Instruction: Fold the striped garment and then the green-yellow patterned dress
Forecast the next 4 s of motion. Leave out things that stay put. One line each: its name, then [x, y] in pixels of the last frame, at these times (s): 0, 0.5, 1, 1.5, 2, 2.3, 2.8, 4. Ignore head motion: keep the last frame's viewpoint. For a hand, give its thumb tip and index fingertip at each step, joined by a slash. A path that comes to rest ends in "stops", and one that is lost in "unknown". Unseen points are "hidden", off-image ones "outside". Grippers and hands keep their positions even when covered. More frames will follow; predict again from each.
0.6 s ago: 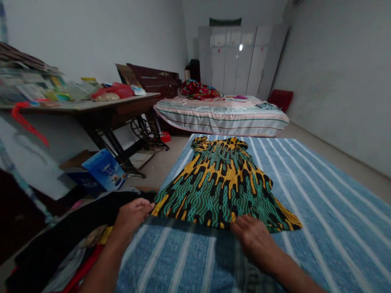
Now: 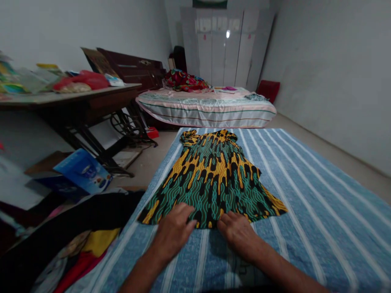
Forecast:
green-yellow patterned dress: [211, 171] [213, 168] [212, 168] [216, 167] [216, 168] [219, 167] [218, 169] [219, 171]
left hand: [191, 221]/[194, 216] [215, 220]/[218, 223] [216, 219]/[218, 224] [215, 220]/[218, 223] [218, 222]/[220, 225] [221, 227]/[226, 220] [214, 217]/[217, 221] [220, 230]/[221, 232]
right hand: [221, 229]/[221, 232] [225, 225]/[221, 225] [277, 207]/[276, 209] [289, 204]/[285, 209] [300, 214]/[299, 216] [300, 207]/[298, 206] [301, 204]/[299, 202] [303, 223]/[301, 221]

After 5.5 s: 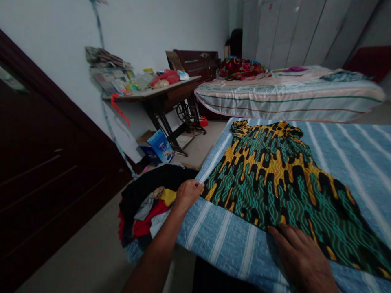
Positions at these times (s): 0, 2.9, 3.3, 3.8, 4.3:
left hand: [203, 185]/[201, 191] [209, 181]/[205, 181] stops
right hand: [284, 244]/[269, 231] outside [292, 225]/[287, 228] [288, 224]/[285, 229] [278, 230]/[278, 233]

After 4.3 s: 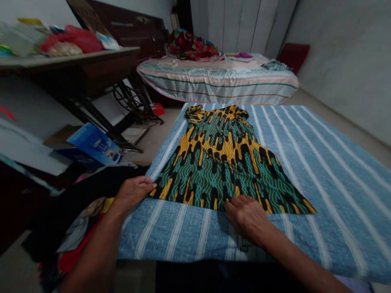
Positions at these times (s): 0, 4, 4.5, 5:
right hand: [229, 209]/[229, 212] [266, 121]/[273, 123] [271, 124]/[271, 125] [252, 144]/[251, 139]

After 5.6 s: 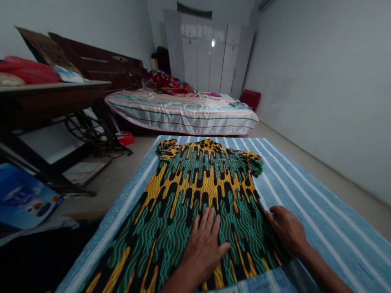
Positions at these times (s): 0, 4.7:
right hand: [266, 212]/[268, 215] [202, 159]/[203, 158]

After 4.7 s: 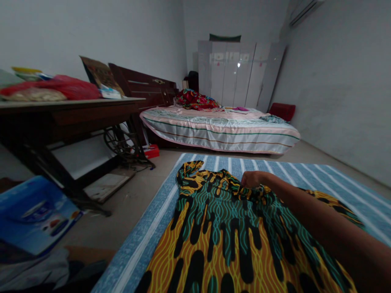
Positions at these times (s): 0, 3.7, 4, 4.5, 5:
green-yellow patterned dress: [232, 256] [233, 257] [242, 256] stops
right hand: [240, 190]/[241, 189] [234, 172]/[231, 166] [230, 184]/[228, 179] [258, 265]/[248, 255] outside

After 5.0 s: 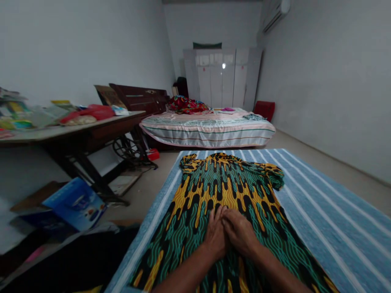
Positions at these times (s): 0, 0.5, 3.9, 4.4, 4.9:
green-yellow patterned dress: [221, 199] [221, 199] [225, 204] [223, 204] [227, 205]
left hand: [233, 231]/[234, 211] [214, 234]/[214, 221] [180, 198]/[172, 201] [177, 210]/[169, 212] [173, 217]/[163, 221]
right hand: [225, 220]/[220, 219] [218, 250]/[218, 232] unknown

